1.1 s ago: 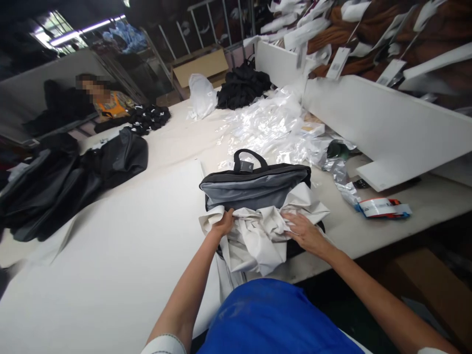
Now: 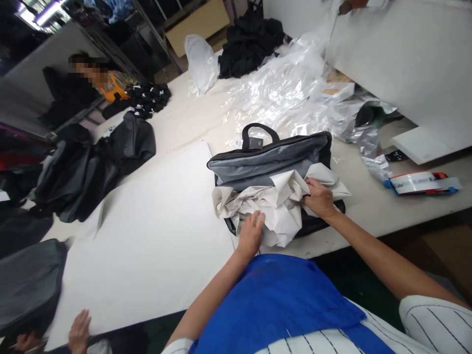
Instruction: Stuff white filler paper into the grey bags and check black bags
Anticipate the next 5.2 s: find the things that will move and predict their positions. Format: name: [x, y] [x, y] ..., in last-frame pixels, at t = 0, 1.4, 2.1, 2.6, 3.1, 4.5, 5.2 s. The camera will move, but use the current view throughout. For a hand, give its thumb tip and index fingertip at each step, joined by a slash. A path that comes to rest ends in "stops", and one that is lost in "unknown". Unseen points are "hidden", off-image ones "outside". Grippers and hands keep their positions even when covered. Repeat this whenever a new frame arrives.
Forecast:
crumpled white filler paper: [273, 205] [276, 205] [268, 206] [268, 203] [259, 201] [282, 203] [287, 200]
left hand: [259, 229]/[263, 213] [236, 216]/[249, 210] [277, 215]/[280, 200] [276, 217]/[271, 194] [275, 216]/[272, 193] [250, 209]/[246, 200] [239, 215]/[239, 210]
right hand: [306, 191]/[301, 188] [325, 209]/[315, 209] [312, 210]/[302, 200] [325, 208]/[318, 212] [296, 192]/[300, 181] unknown

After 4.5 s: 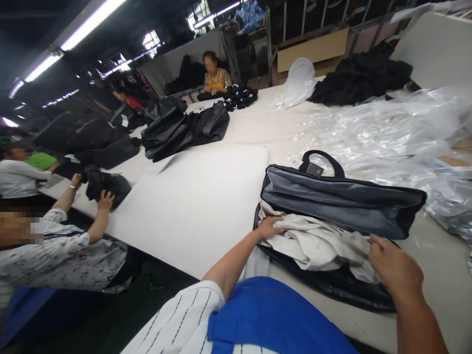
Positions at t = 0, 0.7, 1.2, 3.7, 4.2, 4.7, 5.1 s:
black bag with grey lining: [336, 224] [336, 226] [334, 226] [336, 229] [330, 224] [319, 217] [321, 217]
crumpled white filler paper: [321, 244] [330, 245] [325, 245] [322, 248] [318, 245] [305, 239] [318, 245]
left hand: [283, 229]/[282, 218] [271, 227]/[273, 223] [278, 263]/[280, 260] [267, 228]/[270, 221] [271, 231]/[275, 220] [273, 229]/[275, 219] [271, 267]/[278, 254]

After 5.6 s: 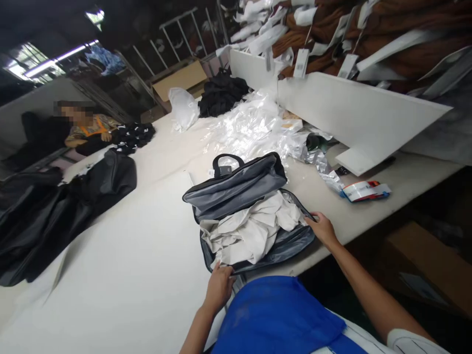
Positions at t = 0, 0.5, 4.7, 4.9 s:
black bag with grey lining: [243, 210] [244, 211] [259, 215] [271, 207]
left hand: [232, 278]/[234, 279] [224, 192]/[217, 181] unknown
right hand: [304, 217]/[308, 215] [303, 223]/[305, 223] [279, 203]/[283, 204] [289, 190]/[293, 192]

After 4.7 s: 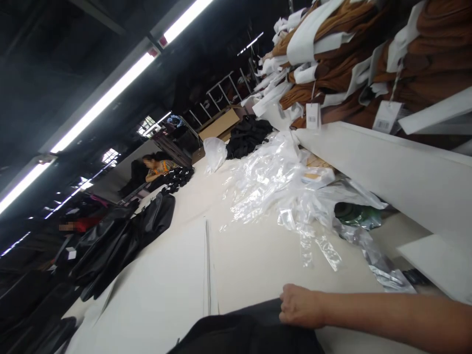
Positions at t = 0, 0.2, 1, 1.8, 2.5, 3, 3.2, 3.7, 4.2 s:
black bag with grey lining: [251, 336] outside outside outside outside outside outside outside outside
right hand: [290, 315]/[295, 323] [300, 305]/[306, 313] [300, 306]/[305, 309] [297, 292]/[298, 295] [312, 335]/[316, 323] [310, 323]/[310, 332] [314, 317]/[312, 328] [301, 292]/[299, 293] [307, 300]/[306, 306]

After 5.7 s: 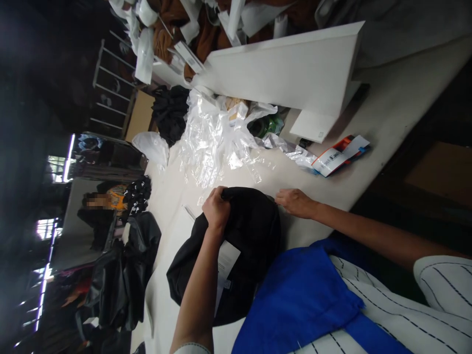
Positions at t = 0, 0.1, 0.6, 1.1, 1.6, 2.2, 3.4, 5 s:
black bag with grey lining: [227, 252] [228, 253] [228, 260] [229, 260] [226, 267] [225, 268] [228, 249] [209, 260]
left hand: [230, 195]/[229, 190] [229, 197]/[230, 191] [277, 221]/[271, 201] [239, 208]/[234, 206] [242, 210]/[239, 210] [242, 209]/[240, 196] [215, 234]/[202, 215] [177, 269]/[183, 266]
right hand: [284, 202]/[283, 207] [287, 207]/[285, 212] [288, 216]/[291, 219] [285, 219]/[289, 218] [278, 213]/[271, 200] [282, 202]/[275, 207] [272, 268]/[274, 274] [234, 326]/[243, 340]

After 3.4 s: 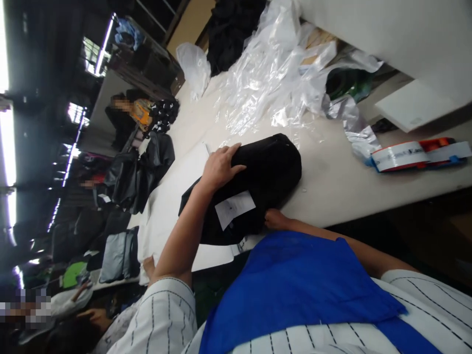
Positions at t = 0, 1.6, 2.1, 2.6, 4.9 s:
black bag with grey lining: [243, 189] [225, 187] [193, 221] [234, 188] [195, 215]
left hand: [245, 167]/[240, 145] [194, 182]/[199, 183] [186, 233]/[185, 219] [218, 235]/[215, 227] [170, 243]/[168, 238]
right hand: [268, 223]/[267, 228] [218, 244]/[221, 254] [205, 257]/[210, 255] [165, 224]/[157, 216] [209, 221]/[207, 223]

